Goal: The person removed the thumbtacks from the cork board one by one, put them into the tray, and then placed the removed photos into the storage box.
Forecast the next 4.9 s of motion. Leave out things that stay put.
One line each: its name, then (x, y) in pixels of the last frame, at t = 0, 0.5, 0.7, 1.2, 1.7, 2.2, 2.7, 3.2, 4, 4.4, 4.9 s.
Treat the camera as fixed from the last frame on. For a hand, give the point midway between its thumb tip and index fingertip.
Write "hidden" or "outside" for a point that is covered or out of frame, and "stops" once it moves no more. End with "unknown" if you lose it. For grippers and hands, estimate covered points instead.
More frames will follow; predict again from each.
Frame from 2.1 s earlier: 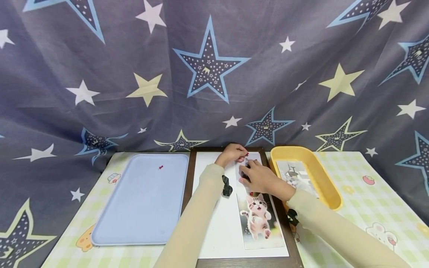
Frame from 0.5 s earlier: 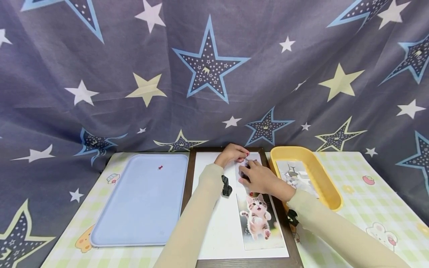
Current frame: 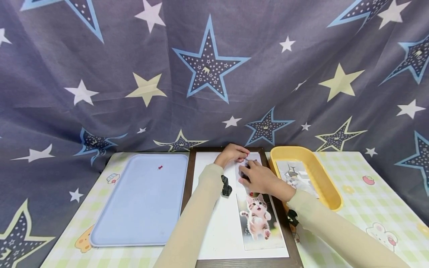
red thumbtack: (247, 154) (247, 154) (246, 154) (247, 154) (247, 155) (246, 154) (244, 154) (244, 153) (242, 153) (234, 149) (217, 149)
left hand: (242, 154) (242, 155) (242, 155) (242, 155) (241, 155) (241, 154) (240, 152) (239, 150) (237, 150) (229, 147) (212, 145)

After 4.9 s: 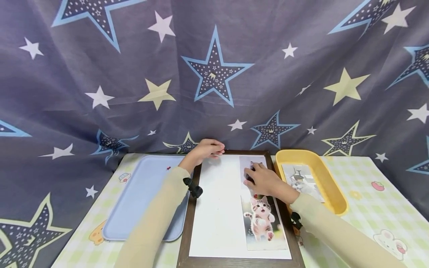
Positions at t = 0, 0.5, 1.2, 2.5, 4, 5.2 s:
red thumbtack: (223, 151) (208, 153) (192, 157) (178, 171) hidden hidden
left hand: (219, 147) (204, 151) (188, 156) (176, 169) stops

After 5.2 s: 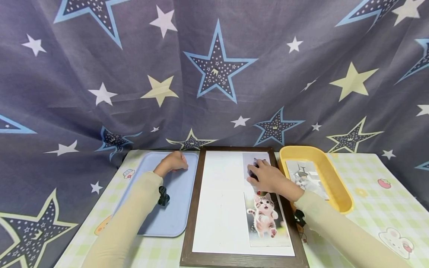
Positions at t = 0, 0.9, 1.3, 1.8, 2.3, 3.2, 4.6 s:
left hand: (180, 166) (179, 164) (177, 162) (183, 159) (196, 152) (231, 157) (238, 159)

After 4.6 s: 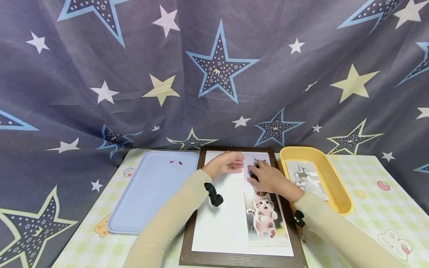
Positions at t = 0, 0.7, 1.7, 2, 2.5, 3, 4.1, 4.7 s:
right hand: (242, 172) (242, 172) (243, 171) (242, 171) (244, 169) (243, 168) (248, 161) (297, 154)

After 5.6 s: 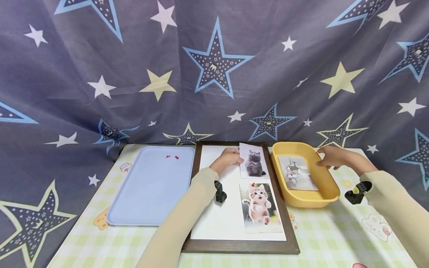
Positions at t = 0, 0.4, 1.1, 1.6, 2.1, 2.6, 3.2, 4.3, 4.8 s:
right hand: (311, 158) (312, 165) (312, 169) (313, 166) stops

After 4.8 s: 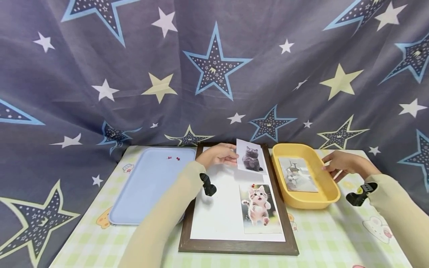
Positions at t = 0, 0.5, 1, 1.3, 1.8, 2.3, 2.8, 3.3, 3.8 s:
gray cat photo: (251, 157) (252, 153) (255, 147) (264, 145) (275, 151) (282, 157) (285, 162) (288, 163) (291, 165)
left hand: (232, 152) (234, 148) (238, 140) (246, 137) (257, 143) (265, 150) (270, 156) (272, 159) (275, 160)

